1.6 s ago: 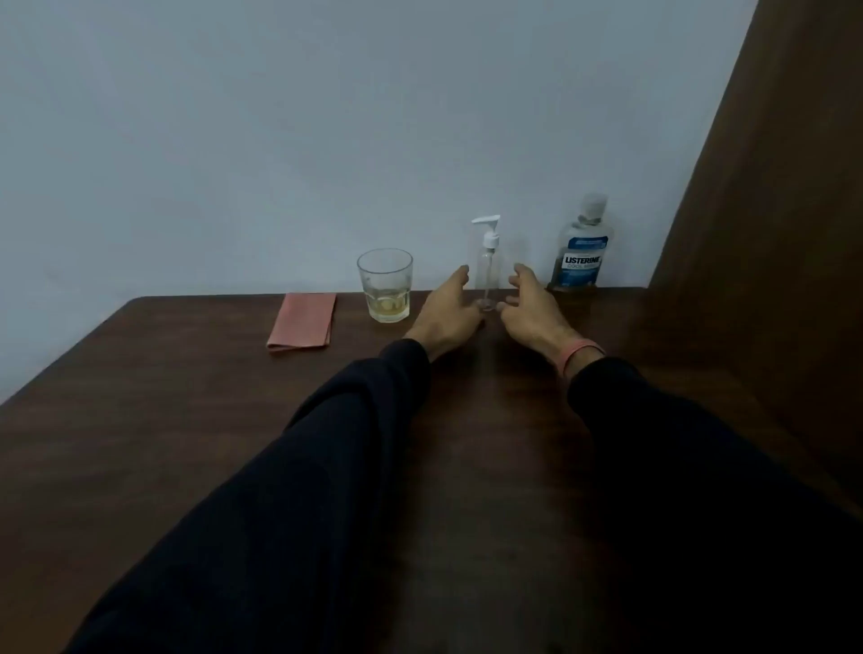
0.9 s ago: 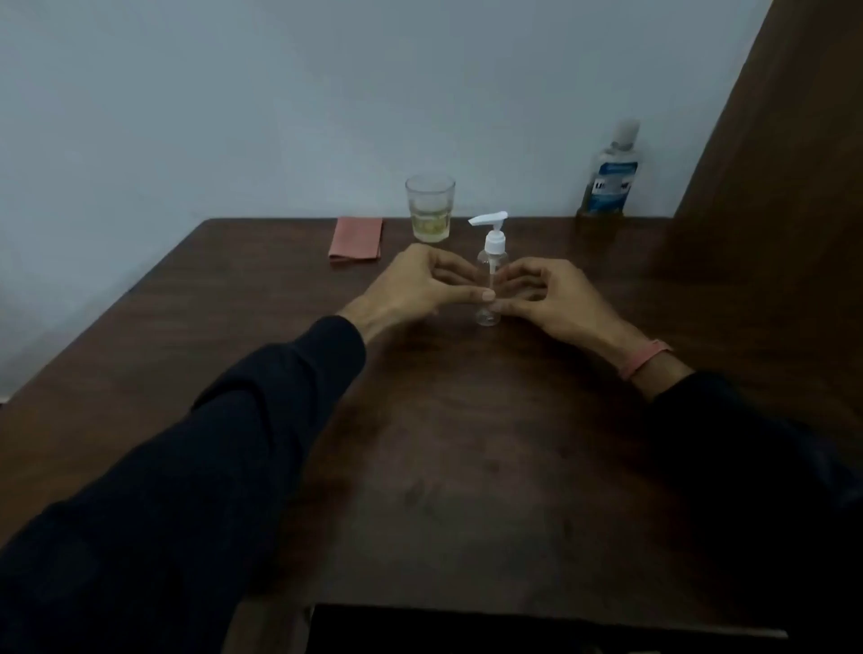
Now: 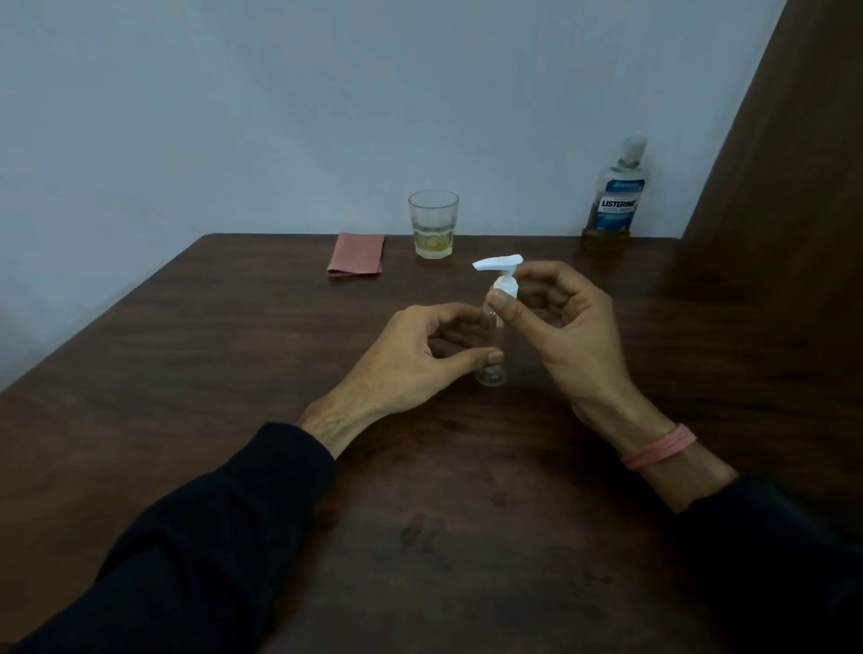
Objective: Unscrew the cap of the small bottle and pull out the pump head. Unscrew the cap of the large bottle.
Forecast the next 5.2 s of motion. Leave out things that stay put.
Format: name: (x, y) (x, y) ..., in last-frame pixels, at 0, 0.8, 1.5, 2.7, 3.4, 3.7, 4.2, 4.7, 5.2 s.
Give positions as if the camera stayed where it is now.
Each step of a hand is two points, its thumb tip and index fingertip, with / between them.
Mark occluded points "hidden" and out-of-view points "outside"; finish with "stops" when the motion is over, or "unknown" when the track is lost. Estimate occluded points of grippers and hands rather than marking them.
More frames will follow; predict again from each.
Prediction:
small clear bottle: (495, 345) (493, 349) (492, 349) (486, 337) (474, 331) (476, 331) (495, 317) stops
white pump head with tube: (504, 285) (504, 290) (503, 290) (635, 201) (532, 327) (533, 330) (576, 353) stops
left hand: (492, 353)/(490, 324) (488, 355)/(488, 326) (488, 358)/(486, 327) (486, 353)/(483, 322) (477, 348)/(473, 317) (479, 347)/(472, 318) (482, 228)/(462, 190) (643, 196)/(629, 165) (615, 213)/(600, 179)
right hand: (499, 299)/(508, 274) (500, 300)/(495, 274) (497, 306)/(504, 285) (618, 228)/(610, 214) (522, 324)/(532, 331) (522, 327)/(535, 331) (593, 269)/(604, 261) (648, 198)/(678, 165) (624, 206)/(641, 171)

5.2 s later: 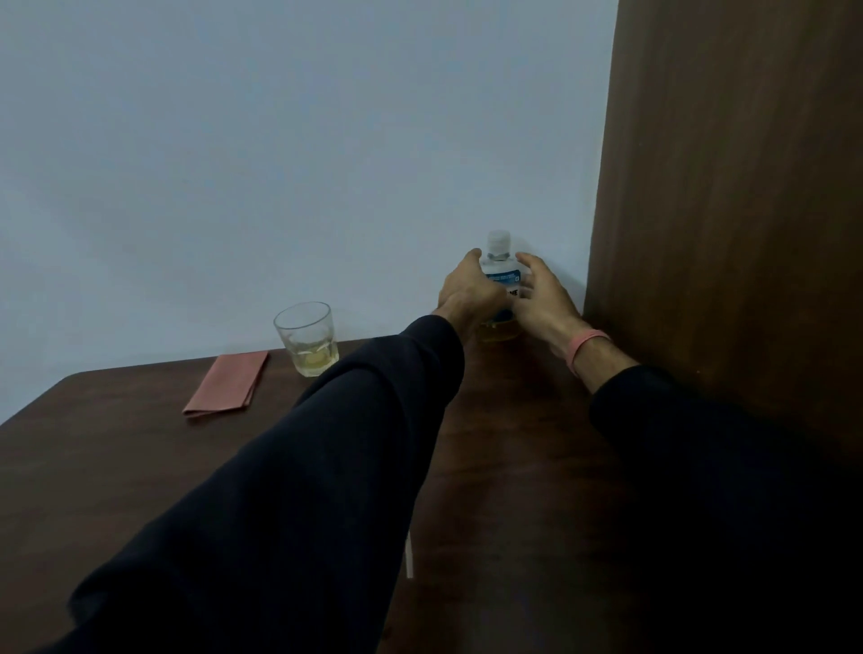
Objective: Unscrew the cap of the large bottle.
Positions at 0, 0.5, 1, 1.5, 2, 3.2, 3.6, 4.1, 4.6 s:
large Listerine bottle: (500, 290) (513, 323) (506, 429) (510, 462) (509, 469) (512, 455) stops
translucent plastic cap: (499, 243) (513, 263) (507, 349) (509, 401) (511, 386) (536, 353) (613, 352) (585, 492) (589, 514)
left hand: (496, 305)/(480, 268) (498, 308)/(492, 285) (484, 411)/(476, 364) (485, 453)/(478, 410) (491, 458)/(480, 427) (489, 455)/(475, 414) (489, 457)/(478, 416) (443, 507)/(418, 422) (277, 506)/(197, 473)
right hand: (504, 297)/(518, 257) (519, 319)/(524, 300) (516, 433)/(519, 398) (524, 435)/(537, 369) (518, 394)/(512, 352) (550, 371)/(535, 319) (601, 360)/(614, 326) (578, 502)/(559, 473) (568, 537)/(548, 444)

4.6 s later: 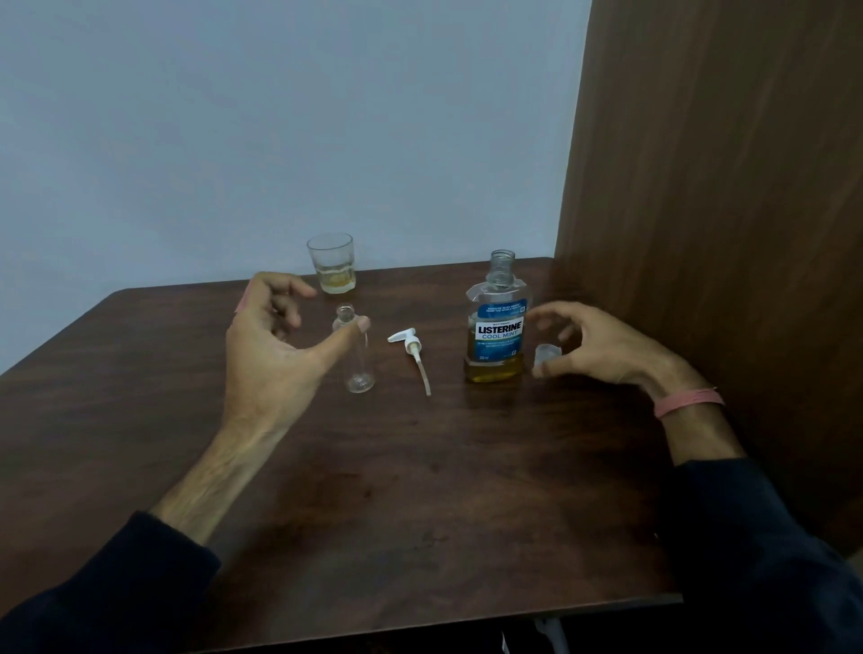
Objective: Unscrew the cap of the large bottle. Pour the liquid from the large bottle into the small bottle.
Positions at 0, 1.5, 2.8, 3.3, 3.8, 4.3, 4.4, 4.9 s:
small clear bottle: (353, 352) (314, 350) (317, 357) stops
large Listerine bottle: (498, 329) (411, 299) (413, 292) (415, 290) (415, 288) stops
translucent plastic cap: (546, 357) (526, 353) stops
left hand: (361, 318)/(312, 296) (365, 348)/(343, 319) stops
right hand: (532, 375)/(522, 321) (415, 313)/(370, 264) (432, 307)/(373, 268) (435, 306)/(373, 266) stops

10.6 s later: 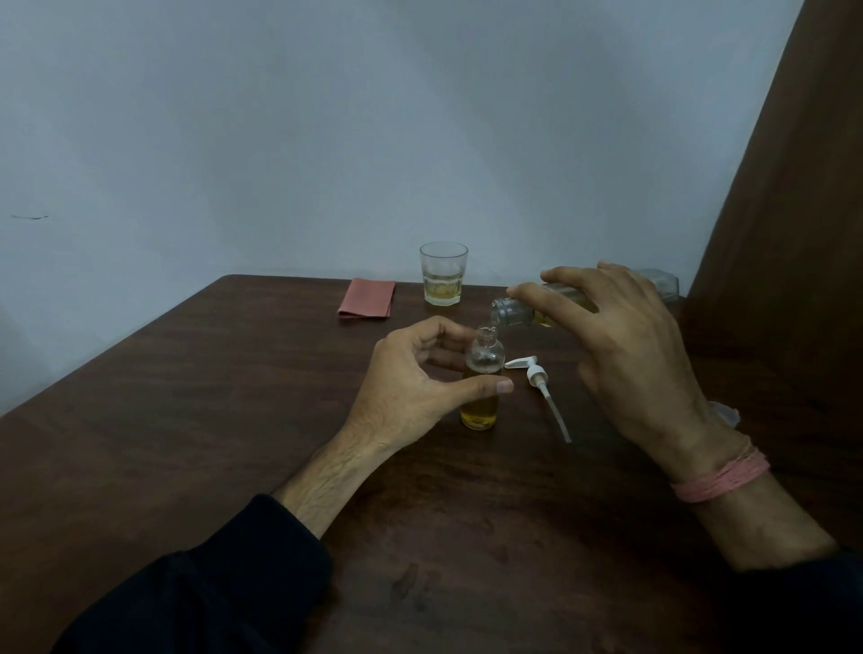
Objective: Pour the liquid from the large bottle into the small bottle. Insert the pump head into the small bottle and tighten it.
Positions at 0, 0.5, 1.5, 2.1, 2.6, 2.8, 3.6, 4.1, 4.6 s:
large Listerine bottle: (570, 302) (571, 302) (569, 302) (568, 303) (568, 307) (569, 306) (632, 336) stops
left hand: (503, 382)/(480, 341) (508, 380)/(480, 342) (509, 380)/(479, 342) (508, 380)/(479, 341) (506, 378)/(476, 335) (503, 374)/(478, 329) (484, 371)/(464, 306) (498, 374)/(472, 317) (494, 375)/(472, 333)
right hand: (600, 338)/(535, 279) (610, 346)/(534, 280) (611, 342)/(534, 280) (607, 338)/(533, 280) (587, 341)/(529, 278) (571, 331)/(541, 264) (625, 328)/(632, 280) (658, 310)/(662, 265) (519, 364)/(501, 337)

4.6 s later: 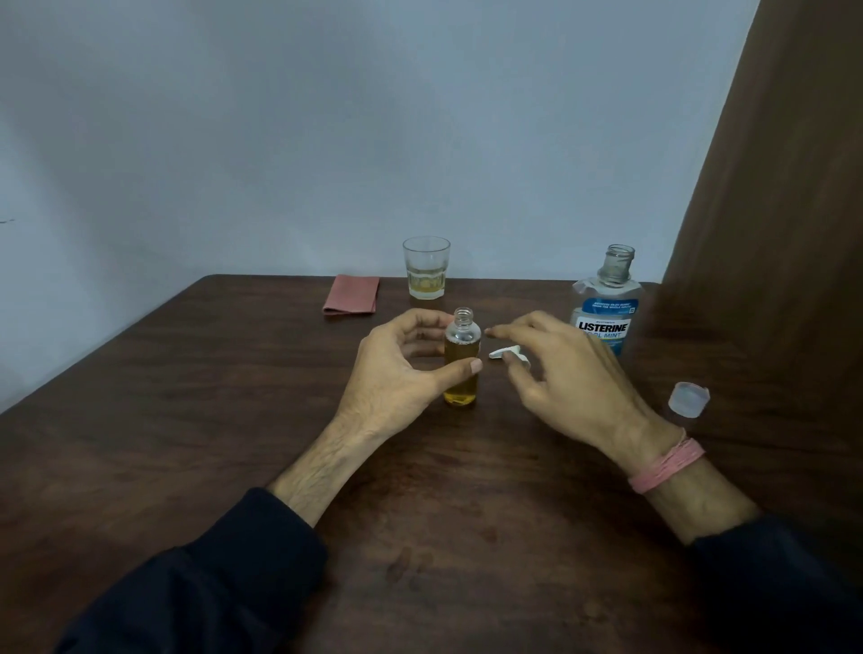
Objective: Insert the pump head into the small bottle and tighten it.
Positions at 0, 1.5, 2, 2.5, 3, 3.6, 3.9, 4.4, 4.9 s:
small clear bottle: (461, 360) (466, 362) (487, 380) (482, 374) (480, 373) (479, 373) (481, 373) stops
white pump head with tube: (516, 357) (536, 269) (503, 305) (485, 319) stops
left hand: (479, 365)/(456, 325) (491, 371)/(458, 329) (501, 386)/(479, 336) (489, 376)/(477, 329) (483, 376)/(474, 329) (485, 375)/(476, 327) (484, 375)/(483, 329) (496, 374)/(482, 332) (496, 372)/(486, 330)
right hand: (503, 353)/(485, 328) (530, 289)/(562, 237) (494, 319)/(501, 286) (492, 326)/(483, 304) (479, 342)/(485, 309) (488, 345)/(495, 313) (490, 329)/(482, 305) (486, 329)/(490, 309) (475, 333)/(487, 312)

